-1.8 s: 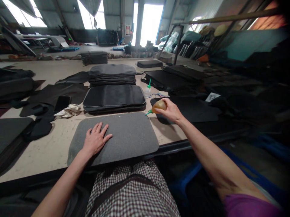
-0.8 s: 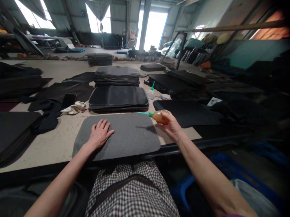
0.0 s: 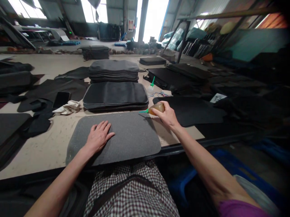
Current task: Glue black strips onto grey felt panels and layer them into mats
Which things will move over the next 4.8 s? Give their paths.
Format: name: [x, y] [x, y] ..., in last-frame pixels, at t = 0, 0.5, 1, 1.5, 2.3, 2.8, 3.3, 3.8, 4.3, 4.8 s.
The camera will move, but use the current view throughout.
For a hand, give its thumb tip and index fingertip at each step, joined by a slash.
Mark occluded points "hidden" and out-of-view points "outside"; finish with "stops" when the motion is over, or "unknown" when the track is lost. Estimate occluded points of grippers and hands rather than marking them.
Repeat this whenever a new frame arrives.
amber glue bottle with green nozzle: [157, 109] [161, 109] [161, 109] [153, 114] [165, 112] [178, 112] [132, 133] [91, 148] [85, 153] [122, 147]
right hand: [153, 109]/[158, 105] [157, 110]/[162, 105] [156, 109]/[162, 106] [149, 112]/[156, 110] [161, 113]/[167, 109] [181, 109]/[179, 107] [132, 130]/[131, 125] [84, 155]/[92, 138] [79, 160]/[82, 145] [116, 153]/[118, 139]

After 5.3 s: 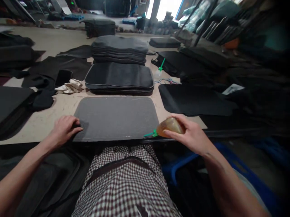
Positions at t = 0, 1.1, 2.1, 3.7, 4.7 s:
amber glue bottle with green nozzle: [170, 127] [174, 112] [184, 113] hidden [169, 98]
left hand: [82, 128]/[77, 126] [126, 127]/[126, 119] [124, 124]/[125, 119] [49, 103]/[51, 102] unknown
right hand: [164, 131]/[167, 119] [176, 109]/[183, 105] [186, 109]/[190, 106] unknown

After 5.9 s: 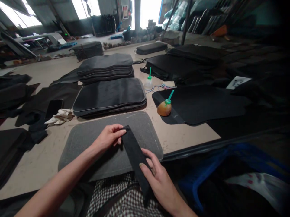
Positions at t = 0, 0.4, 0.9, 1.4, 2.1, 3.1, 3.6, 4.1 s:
black fabric strip: [136, 158] [132, 144] [131, 142] [129, 142] [124, 144] [121, 143] stops
black fabric strip: hidden hidden hidden hidden hidden hidden [4, 151] outside
left hand: [127, 130]/[125, 133] [127, 115]/[126, 115] [127, 116]/[126, 115] [127, 120]/[127, 117] [121, 118]/[122, 116] [28, 136]/[21, 134] outside outside
right hand: [141, 163]/[140, 153] [138, 155]/[137, 153] [137, 155]/[137, 153] [135, 160]/[136, 159] [137, 164]/[132, 164] [125, 170]/[120, 166] [118, 177]/[113, 173] [99, 183]/[97, 176]

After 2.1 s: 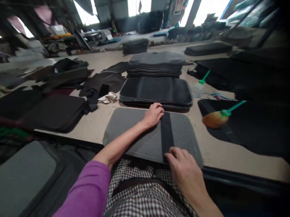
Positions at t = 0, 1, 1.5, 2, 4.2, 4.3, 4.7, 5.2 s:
black fabric strip: hidden hidden [78, 109] [71, 92] [134, 165] [139, 166] [130, 157] [129, 140]
left hand: [163, 113]/[163, 112] [89, 105]/[85, 102] [75, 106]/[75, 101] [66, 92]/[61, 77] unknown
right hand: [172, 159]/[167, 157] [165, 158]/[159, 153] [161, 160]/[154, 155] [153, 155]/[148, 150] [130, 143]/[128, 142] [135, 140]/[134, 138] [128, 150]/[128, 140] [134, 151]/[133, 146]

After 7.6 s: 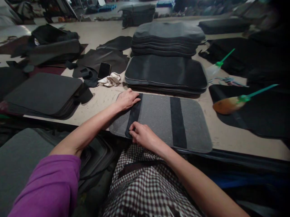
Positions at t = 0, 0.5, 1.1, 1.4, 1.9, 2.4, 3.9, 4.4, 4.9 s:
amber glue bottle with green nozzle: [228, 105] [228, 105] [228, 105] [228, 105] [228, 105] [228, 105] [231, 102] outside outside
black fabric strip: [135, 115] [135, 115] [134, 115] [135, 115] [135, 115] [142, 117] stops
left hand: [140, 100]/[138, 98] [140, 100]/[137, 98] [140, 100]/[137, 98] [140, 100]/[137, 99] [141, 100]/[137, 99] [141, 101]/[138, 99] [171, 126]/[161, 117] unknown
right hand: [132, 133]/[130, 132] [133, 134]/[133, 136] [131, 137]/[130, 138] [131, 137]/[131, 139] [132, 135]/[131, 136] [130, 147]/[126, 138] [226, 109]/[243, 100] outside [287, 155]/[271, 146]

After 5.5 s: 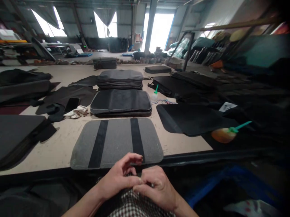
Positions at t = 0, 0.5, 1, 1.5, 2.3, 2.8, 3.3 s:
black fabric sheet: [193, 119] [193, 119] [193, 119] [192, 119] [171, 125] [155, 140] [155, 138]
left hand: [140, 183]/[141, 160] [131, 172]/[135, 165] [126, 156]/[128, 153] [132, 158]/[134, 159] [156, 147]/[154, 143] [156, 146]/[155, 143] [126, 136]/[124, 135]
right hand: [134, 187]/[147, 194] [133, 189]/[138, 203] [173, 190]/[164, 185] [166, 126]/[166, 125] [165, 146]/[160, 148] [185, 130]/[189, 129] [184, 124]/[184, 126]

